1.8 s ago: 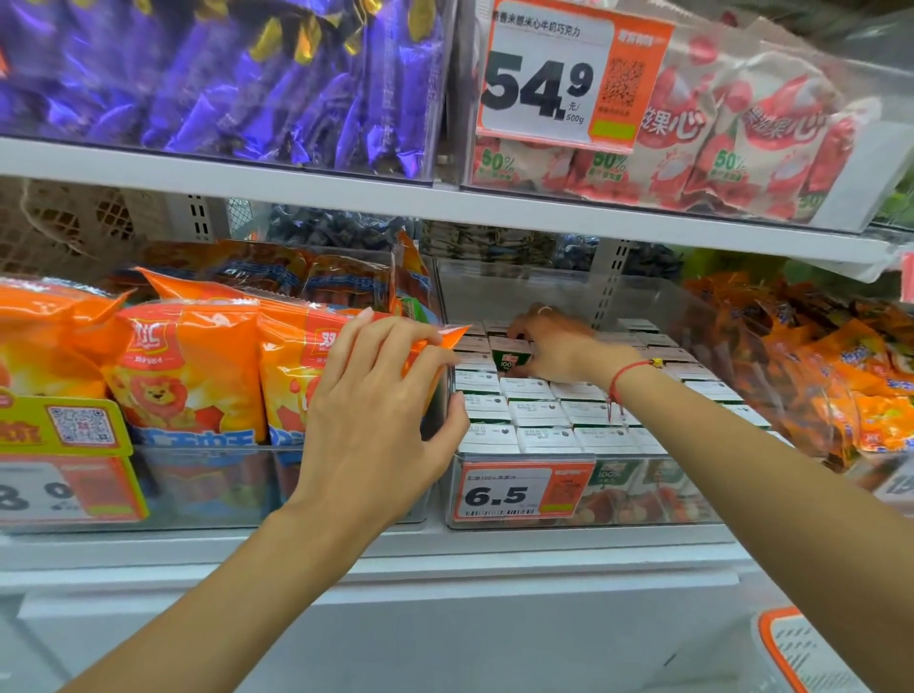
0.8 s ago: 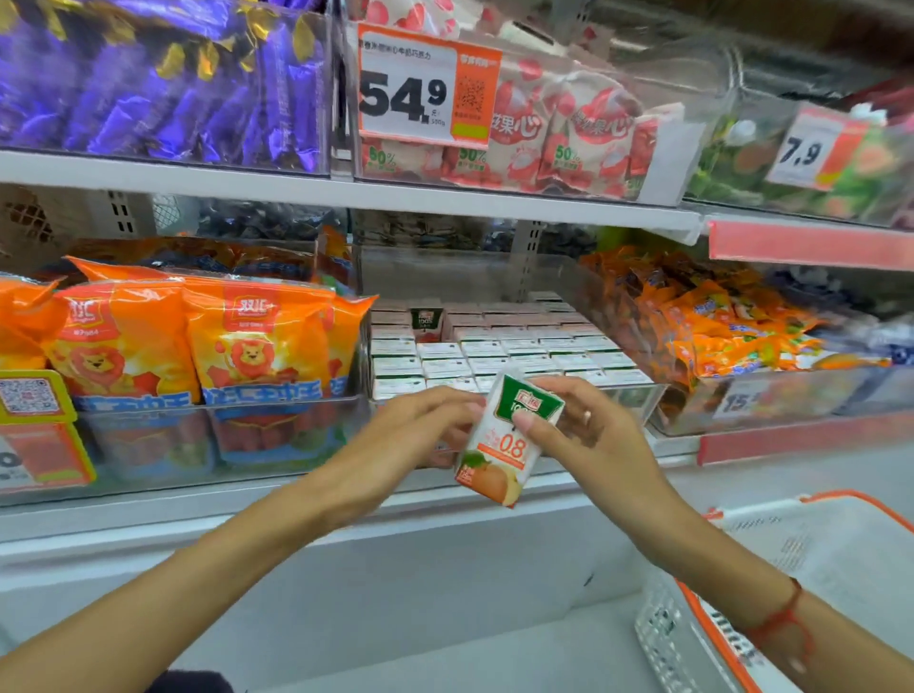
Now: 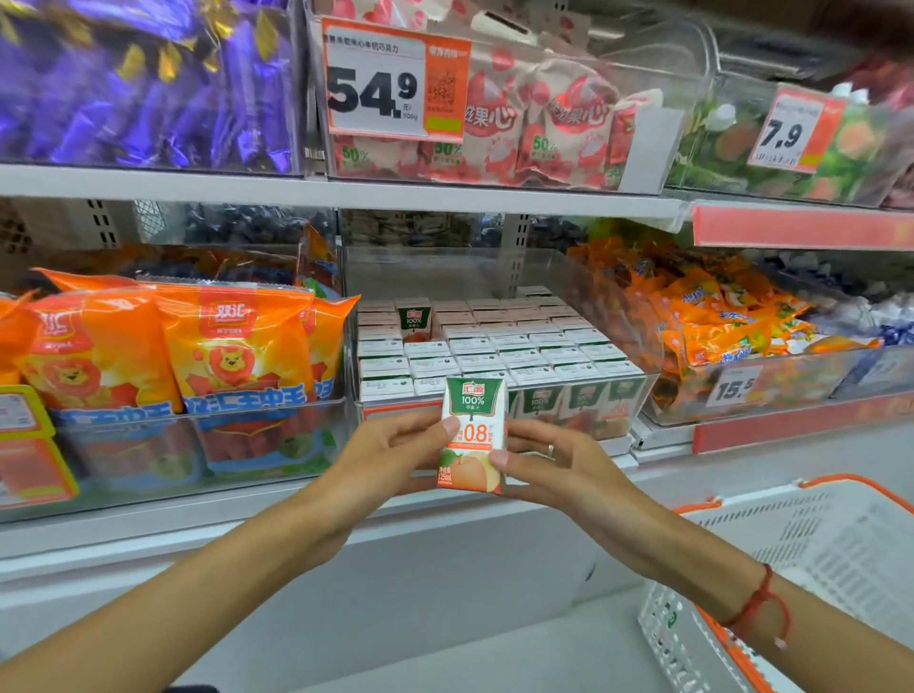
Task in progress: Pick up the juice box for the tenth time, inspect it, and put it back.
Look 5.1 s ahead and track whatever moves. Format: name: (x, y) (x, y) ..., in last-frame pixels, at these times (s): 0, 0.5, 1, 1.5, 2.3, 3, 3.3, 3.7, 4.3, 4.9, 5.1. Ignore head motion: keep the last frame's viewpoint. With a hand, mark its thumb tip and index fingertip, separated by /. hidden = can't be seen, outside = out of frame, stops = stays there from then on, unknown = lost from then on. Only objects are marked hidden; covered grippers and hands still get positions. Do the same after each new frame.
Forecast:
orange juice box: (473, 433) (469, 440) (472, 406) (460, 405) (453, 426) (458, 417) (469, 415) (482, 424) (471, 434) (471, 430) (475, 415)
left hand: (459, 422)/(477, 416) (483, 422)/(463, 423) (474, 444)/(477, 354) (450, 387)/(465, 377) (451, 403)/(460, 394) (471, 410)/(450, 381) (486, 456)/(469, 384) (495, 470)/(486, 398) (460, 383)/(466, 411) (465, 405)/(452, 406) (463, 406)/(469, 387)
right hand: (487, 456)/(476, 425) (457, 478)/(477, 426) (519, 418)/(497, 422) (499, 430)/(480, 387) (464, 451)/(476, 416) (453, 480)/(467, 415) (491, 409)/(482, 420) (517, 411)/(492, 410) (503, 410)/(477, 408) (491, 456)/(479, 411) (480, 475)/(483, 399)

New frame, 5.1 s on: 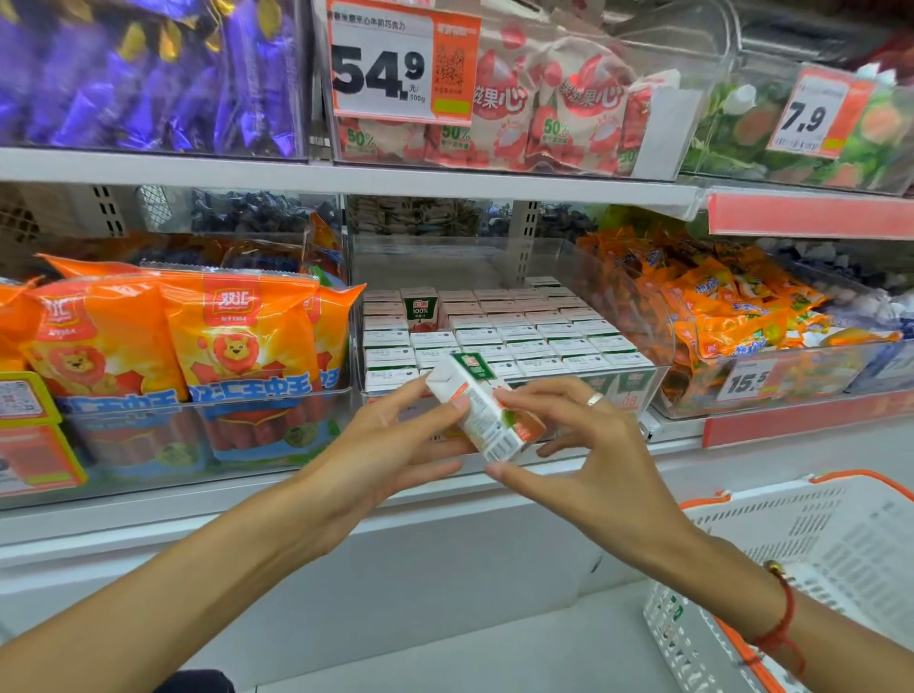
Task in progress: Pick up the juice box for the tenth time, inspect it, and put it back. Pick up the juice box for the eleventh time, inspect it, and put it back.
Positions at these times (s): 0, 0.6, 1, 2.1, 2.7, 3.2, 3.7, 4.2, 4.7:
orange juice box: (484, 407) (518, 407) (517, 325) (429, 325) stops
apple juice box: (421, 309) (421, 309) (421, 309) (421, 309) (424, 303) (442, 268) (507, 416) (493, 424) (488, 404)
left hand: (472, 397)/(478, 378) (502, 442)/(512, 363) (423, 362)/(407, 290) (374, 362)/(352, 303) (375, 356)/(356, 303) (370, 356)/(350, 301) (484, 360)/(479, 362) (479, 426)/(484, 407) (470, 402)/(465, 385)
right hand: (488, 468)/(491, 391) (508, 439)/(518, 345) (511, 361)/(547, 315) (421, 326)/(412, 324) (419, 309)/(417, 284) (449, 251)/(458, 238) (513, 361)/(491, 365) (509, 410)/(502, 384) (502, 443)/(486, 409)

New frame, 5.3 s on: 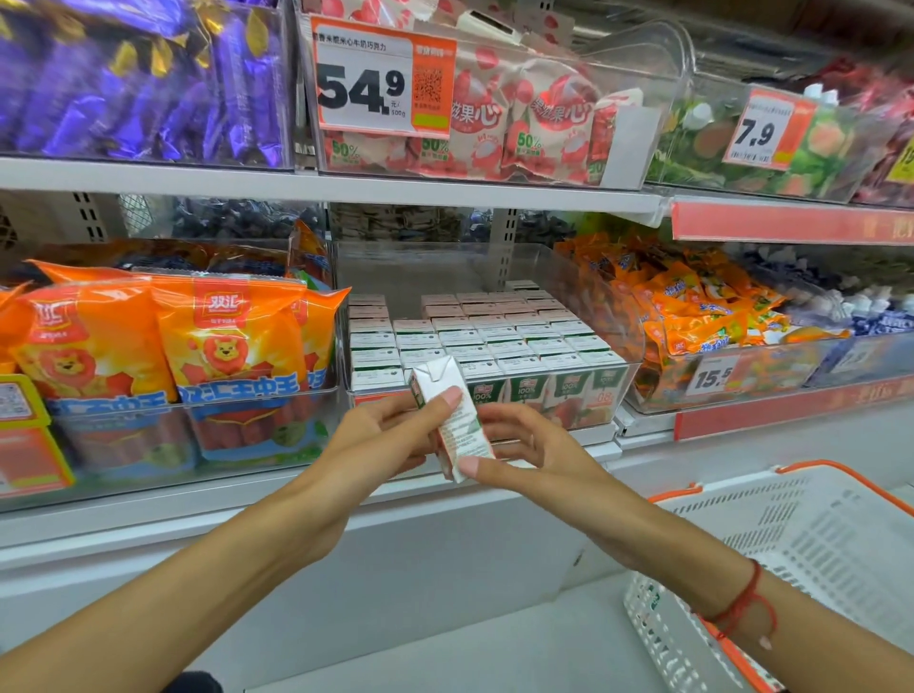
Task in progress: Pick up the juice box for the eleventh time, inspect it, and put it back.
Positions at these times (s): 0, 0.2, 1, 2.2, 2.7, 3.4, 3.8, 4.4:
apple juice box: (453, 419) (457, 410) (476, 403) (487, 421) (472, 402) (464, 405) (501, 334) (422, 275)
left hand: (454, 388)/(460, 393) (456, 385)/(456, 376) (477, 436)/(472, 375) (461, 401)/(471, 443) (444, 378)/(447, 369) (467, 415)/(471, 382) (372, 330)/(348, 268) (342, 344)/(315, 302)
right hand: (455, 463)/(463, 413) (453, 457)/(455, 414) (498, 431)/(488, 376) (508, 369)/(481, 436) (481, 429)/(485, 377) (453, 455)/(476, 355) (474, 360)/(483, 339) (397, 270)/(441, 238)

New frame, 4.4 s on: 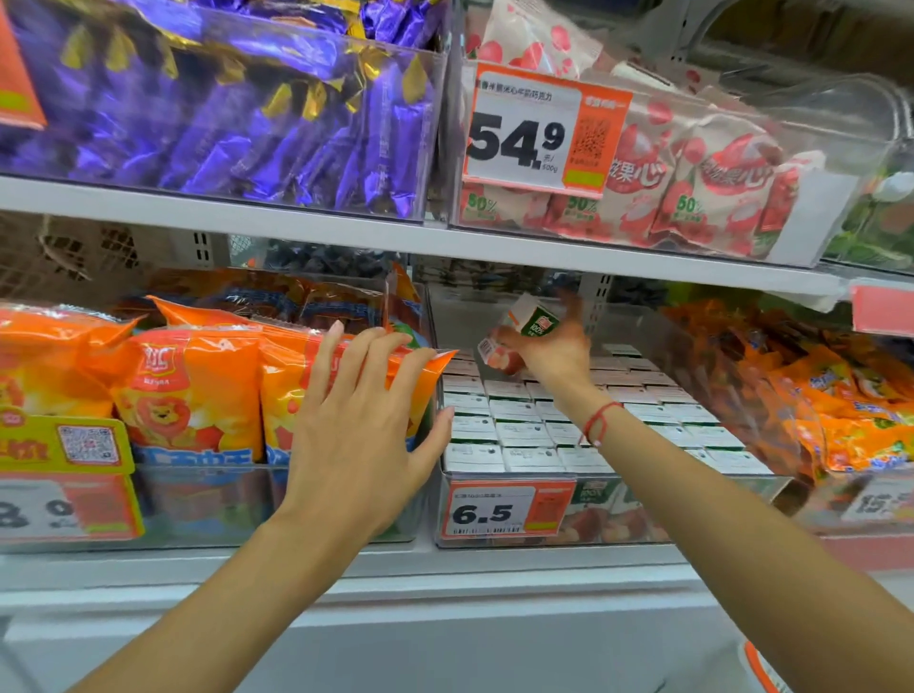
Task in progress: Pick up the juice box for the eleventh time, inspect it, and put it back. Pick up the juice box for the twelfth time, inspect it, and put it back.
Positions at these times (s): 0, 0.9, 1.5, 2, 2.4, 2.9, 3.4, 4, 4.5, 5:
apple juice box: (518, 333) (496, 372) (487, 371) hidden hidden hidden hidden (527, 387) stops
apple juice box: (590, 463) (590, 463) (590, 463) (590, 463) (590, 463) (585, 491) (619, 413) (612, 565) (601, 544) (609, 544)
left hand: (442, 414)/(417, 362) (443, 413)/(420, 365) (436, 409)/(415, 362) (546, 445)/(561, 411) (579, 467)/(567, 450) (593, 467)/(552, 433) (609, 372)/(592, 353) (614, 487)/(588, 481) (584, 517)/(583, 499) (589, 519)/(594, 503)
right hand: (495, 326)/(544, 295) (481, 372)/(493, 362) (494, 385)/(483, 367) (654, 501)/(636, 449) (652, 517)/(641, 453) (649, 528)/(644, 457) (674, 494)/(647, 449) (627, 521)/(596, 530) (620, 554)/(591, 513) (620, 608)/(610, 511)

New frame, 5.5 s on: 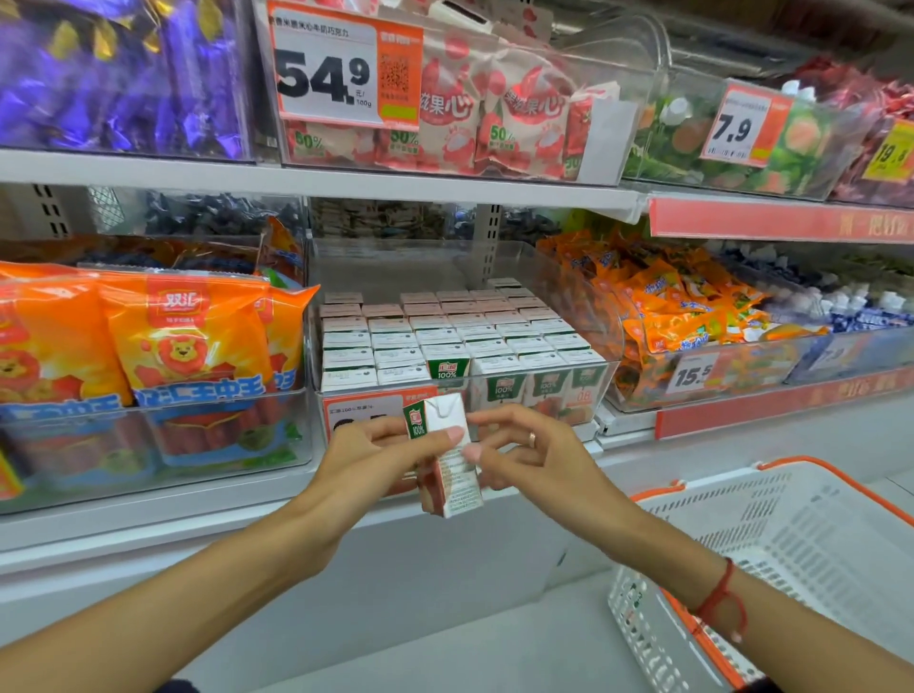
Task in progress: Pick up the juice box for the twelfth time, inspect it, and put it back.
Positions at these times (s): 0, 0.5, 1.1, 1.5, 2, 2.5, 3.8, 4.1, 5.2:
apple juice box: (444, 454) (464, 433) (454, 426) (453, 437) (460, 438) (452, 423) (450, 419) (472, 408) (442, 332)
left hand: (456, 429)/(447, 422) (469, 430)/(461, 400) (436, 417)/(436, 396) (469, 438)/(447, 395) (470, 467)/(461, 402) (460, 415)/(435, 342) (456, 413)/(429, 363) (457, 392)/(444, 363) (443, 327)/(439, 285)
right hand: (459, 456)/(459, 423) (450, 479)/(474, 425) (466, 455)/(467, 426) (443, 499)/(466, 424) (492, 420)/(474, 427) (472, 440)/(464, 371) (471, 459)/(459, 401) (466, 457)/(486, 394) (504, 410)/(504, 357)

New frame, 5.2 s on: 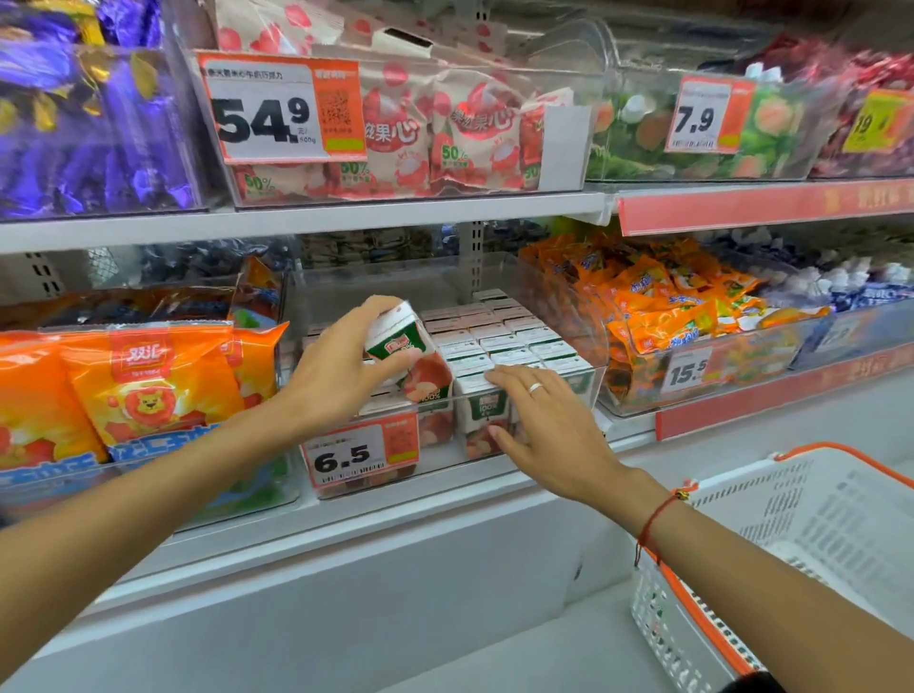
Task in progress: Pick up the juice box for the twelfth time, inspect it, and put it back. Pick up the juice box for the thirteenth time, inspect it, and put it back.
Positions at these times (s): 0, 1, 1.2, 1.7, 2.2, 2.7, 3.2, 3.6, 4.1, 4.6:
apple juice box: (410, 354) (436, 412) (436, 412) (436, 412) (436, 412) (436, 412) (436, 412) hidden hidden hidden
apple juice box: (431, 377) (431, 377) (431, 377) (431, 377) (428, 370) (426, 387) (423, 472) (405, 455) (403, 458) (413, 450)
left hand: (415, 348)/(409, 305) (429, 379)/(434, 383) (436, 385)/(436, 387) (424, 385)/(421, 364) (433, 370)/(424, 353) (385, 336)/(400, 341) (416, 442)/(434, 434) (395, 429)/(412, 428) (416, 433)/(413, 425) (412, 428)/(430, 420)
right hand: (490, 425)/(486, 371) (490, 437)/(484, 373) (489, 429)/(483, 364) (488, 431)/(480, 365) (490, 432)/(483, 366) (472, 375)/(448, 351) (429, 422)/(412, 445) (418, 467)/(399, 455) (398, 488)/(425, 457) (418, 499)/(416, 447)

